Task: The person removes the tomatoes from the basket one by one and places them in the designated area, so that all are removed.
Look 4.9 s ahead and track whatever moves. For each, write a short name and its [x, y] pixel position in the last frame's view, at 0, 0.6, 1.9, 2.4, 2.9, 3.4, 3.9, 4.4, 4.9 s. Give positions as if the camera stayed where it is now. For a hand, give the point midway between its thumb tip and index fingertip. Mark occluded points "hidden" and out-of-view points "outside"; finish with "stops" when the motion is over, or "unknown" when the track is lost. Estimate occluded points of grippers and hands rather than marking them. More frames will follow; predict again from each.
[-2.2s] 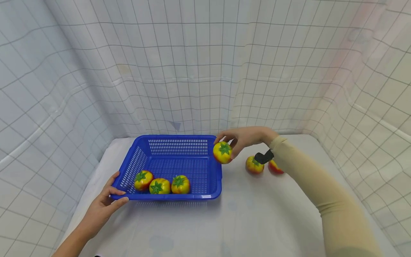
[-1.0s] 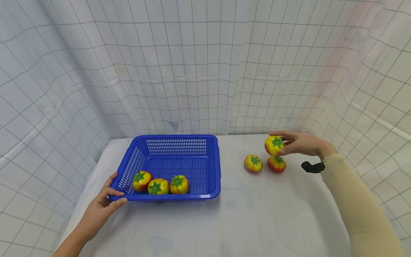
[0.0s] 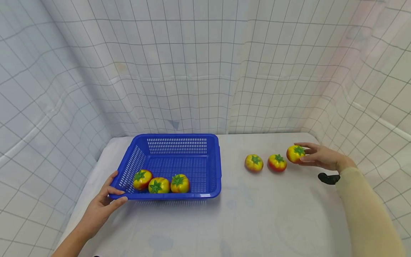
yellow-red tomato: [295, 153] [297, 160] [299, 164] [301, 164] stops
right hand: [290, 152] [293, 158] [295, 161] [298, 159] [302, 150] [294, 142] [274, 139] [253, 141] [234, 144]

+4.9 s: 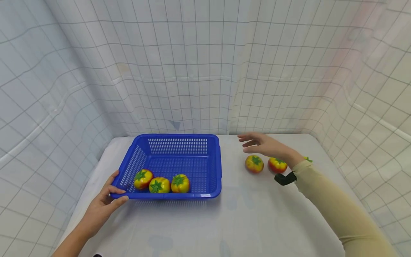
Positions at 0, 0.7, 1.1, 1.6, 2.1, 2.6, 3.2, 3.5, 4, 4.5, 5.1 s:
right hand: [235, 144] [208, 147] [194, 153] [181, 158] [171, 163] [170, 173] [174, 177] [174, 180] [174, 183] stops

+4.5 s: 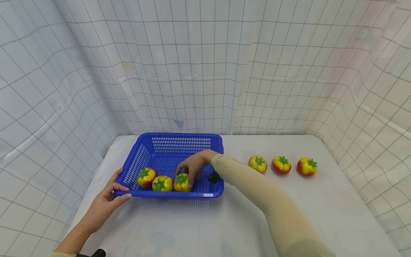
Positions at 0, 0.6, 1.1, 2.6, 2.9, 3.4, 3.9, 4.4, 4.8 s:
yellow-red tomato: [182, 183] [183, 183] [183, 183] [233, 154] [240, 159] [248, 176] [255, 186] [259, 188] [259, 189]
right hand: [176, 182] [176, 182] [176, 182] [228, 152] [234, 157] [243, 173] [250, 183] [255, 186] [256, 185]

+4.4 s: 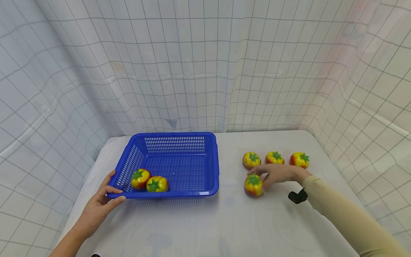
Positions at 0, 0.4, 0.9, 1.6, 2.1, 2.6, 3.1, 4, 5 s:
right hand: [250, 182] [250, 182] [249, 182] [250, 181] [257, 176] [255, 168] [246, 163] [205, 154] [160, 168]

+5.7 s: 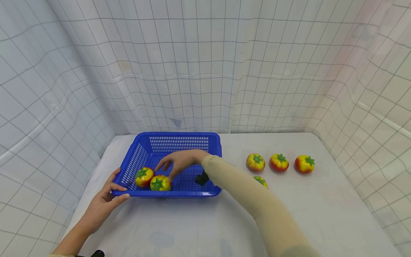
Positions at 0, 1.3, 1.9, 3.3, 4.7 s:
yellow-red tomato: [161, 184] [161, 184] [162, 184] [177, 162] [238, 155]
right hand: [156, 177] [156, 183] [157, 183] [171, 162] [231, 153]

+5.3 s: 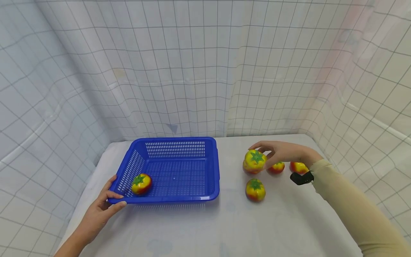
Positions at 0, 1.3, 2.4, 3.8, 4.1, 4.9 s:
yellow-red tomato: [256, 160] [279, 181] [283, 187] stops
right hand: [251, 159] [276, 179] [279, 185] [280, 185] [284, 183] [275, 168]

